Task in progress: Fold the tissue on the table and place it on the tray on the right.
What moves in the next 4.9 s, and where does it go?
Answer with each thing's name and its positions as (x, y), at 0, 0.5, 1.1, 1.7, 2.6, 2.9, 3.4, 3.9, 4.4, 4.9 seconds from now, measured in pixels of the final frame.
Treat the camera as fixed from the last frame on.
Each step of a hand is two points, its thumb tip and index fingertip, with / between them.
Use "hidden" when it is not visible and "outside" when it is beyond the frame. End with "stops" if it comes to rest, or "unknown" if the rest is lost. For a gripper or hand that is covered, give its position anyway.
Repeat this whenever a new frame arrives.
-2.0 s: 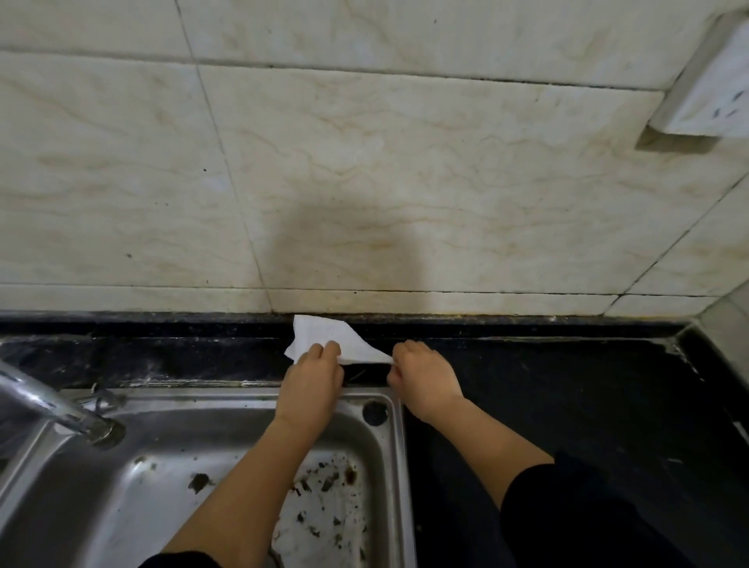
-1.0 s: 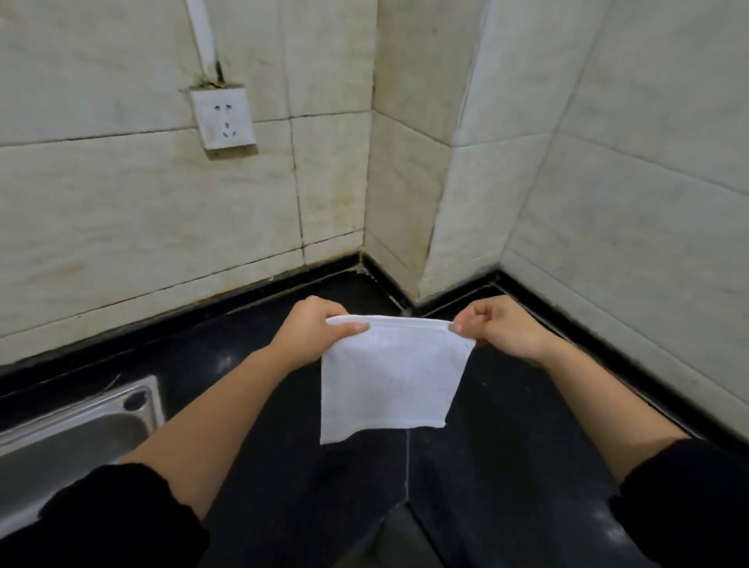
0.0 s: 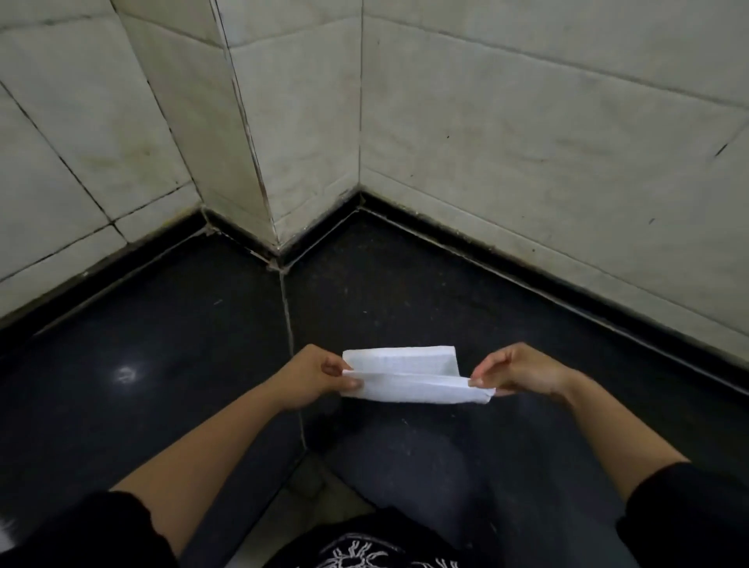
white cloth tissue: (410, 377) (405, 390) (403, 379) (401, 376) (400, 379) (399, 379) (398, 379) (365, 375) (363, 371) (369, 380)
left hand: (359, 385)/(355, 387) (354, 393)/(353, 403) (350, 361)/(348, 367) (348, 358)/(330, 363) (352, 394)/(336, 396) (349, 398)/(338, 397) (348, 400)/(337, 397) (345, 398)/(338, 395) (339, 401)/(338, 398) (348, 399)/(340, 395)
right hand: (477, 386)/(474, 383) (466, 391)/(458, 385) (450, 349)/(450, 346) (456, 341)/(458, 344) (453, 389)/(461, 392) (449, 389)/(465, 386) (450, 379)/(455, 383) (373, 376)/(378, 379) (355, 387)/(351, 392) (409, 375)/(410, 380)

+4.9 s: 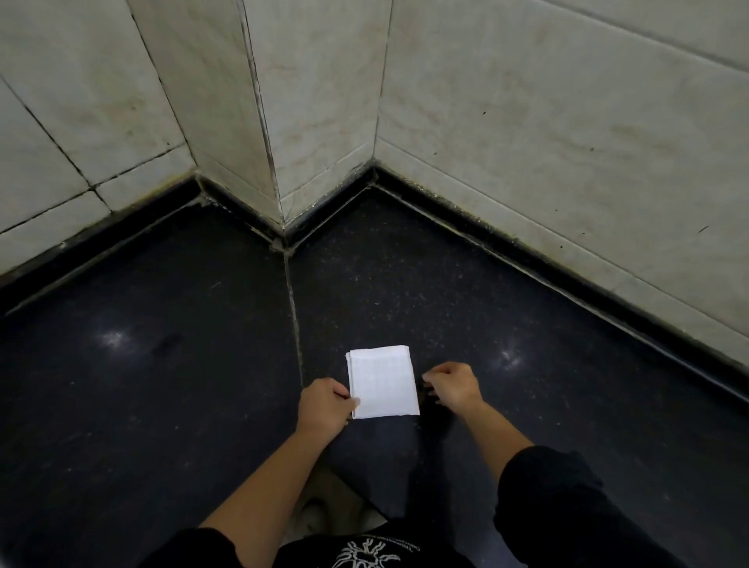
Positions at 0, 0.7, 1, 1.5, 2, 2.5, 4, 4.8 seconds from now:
white cloth tissue: (383, 382) (388, 380) (428, 369) (623, 483) outside hidden hidden hidden
left hand: (359, 401)/(351, 398) (361, 401)/(360, 403) (410, 368)/(416, 368) (580, 452)/(582, 443) outside unknown
right hand: (425, 377)/(425, 383) (399, 363)/(394, 361) (444, 351)/(442, 350) (649, 498)/(644, 493) outside unknown

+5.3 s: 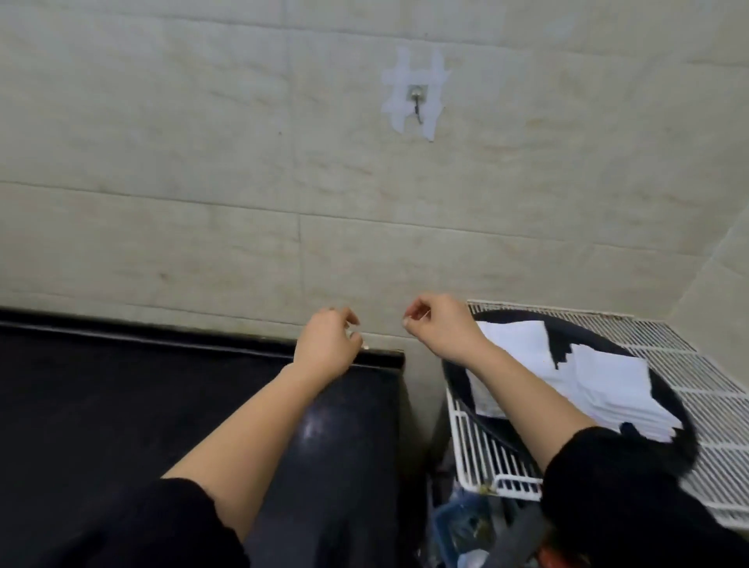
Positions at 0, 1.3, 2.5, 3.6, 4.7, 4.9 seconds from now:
right hand: (408, 324)/(405, 323) outside unknown

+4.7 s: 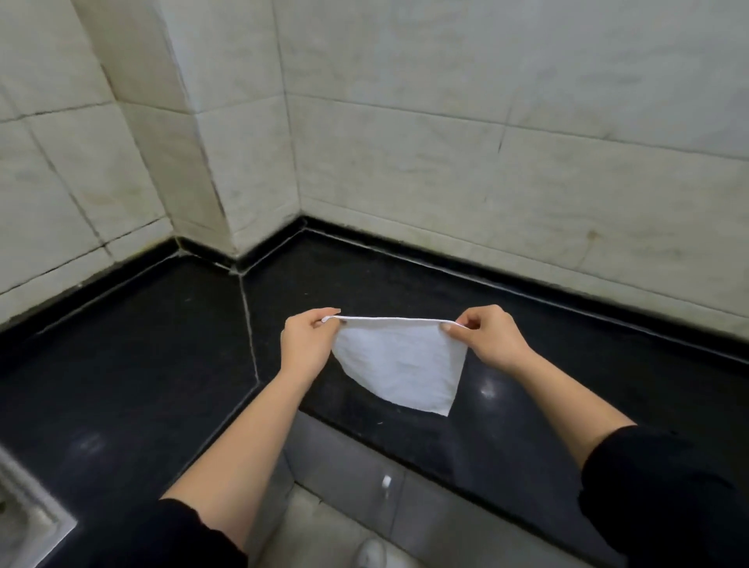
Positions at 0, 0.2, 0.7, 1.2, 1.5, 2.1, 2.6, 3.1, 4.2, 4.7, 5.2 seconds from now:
white cloth tissue: (401, 360) (409, 308) (424, 250) (423, 307) (429, 309) (435, 304) (438, 300) (435, 306) (398, 294) (403, 301) (409, 299)
left hand: (333, 319)/(339, 308) (361, 290)/(369, 286) (386, 273)/(386, 272) (384, 348)/(382, 351) (388, 337)/(387, 341) (392, 318)/(390, 323) (396, 323)/(383, 323) (395, 345)/(388, 343) (379, 333)/(383, 338) (386, 339)/(382, 337) (393, 349)/(391, 342)
right hand: (443, 324)/(455, 339) (465, 305)/(471, 315) (483, 283)/(485, 288) (486, 381)/(486, 380) (478, 364)/(484, 367) (480, 339)/(480, 343) (481, 343)/(491, 345) (471, 354)/(478, 357) (404, 333)/(400, 334) (429, 342)/(431, 347) (431, 331)/(431, 329)

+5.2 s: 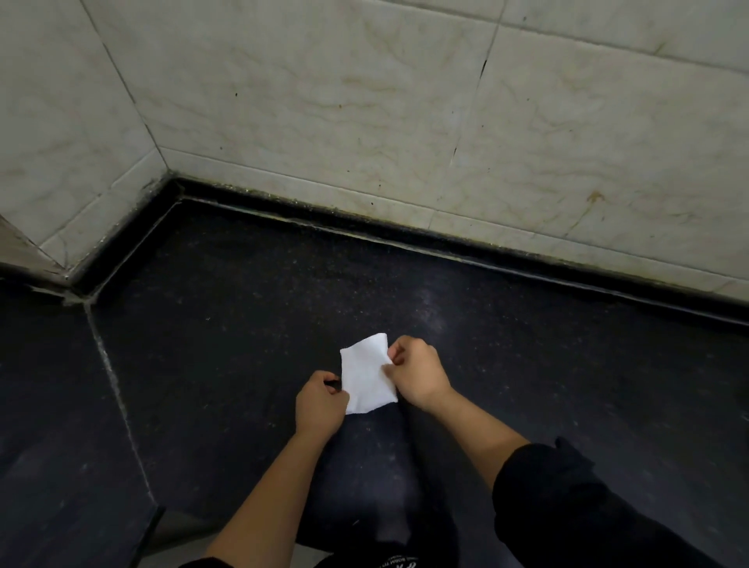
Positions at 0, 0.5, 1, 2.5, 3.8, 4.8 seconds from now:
white cloth tissue: (367, 374) (370, 376) (450, 406) outside outside outside
left hand: (339, 395)/(333, 380) (350, 385)/(362, 389) (430, 402)/(442, 390) outside outside outside
right hand: (390, 367)/(389, 363) (391, 366)/(395, 360) (479, 415)/(482, 403) outside outside outside

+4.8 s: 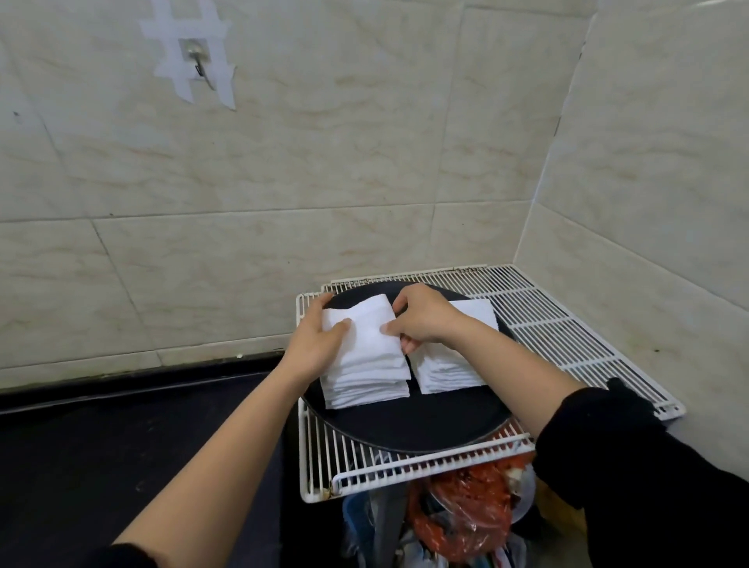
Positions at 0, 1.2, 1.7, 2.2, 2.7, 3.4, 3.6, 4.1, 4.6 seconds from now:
left hand: (345, 319)/(333, 290) (380, 369)/(375, 329) (376, 369)/(375, 325) (370, 368)/(361, 323) (337, 318)/(304, 316) (339, 333)/(308, 309) (336, 344)/(312, 310) (348, 346)/(334, 306) (351, 340)/(338, 300)
right hand: (389, 330)/(392, 324) (403, 369)/(384, 352) (396, 341)/(388, 337) (399, 367)/(393, 344) (359, 316)/(368, 321) (366, 293)/(380, 287) (369, 297)/(371, 324) (366, 341)/(369, 305) (376, 328)/(373, 292)

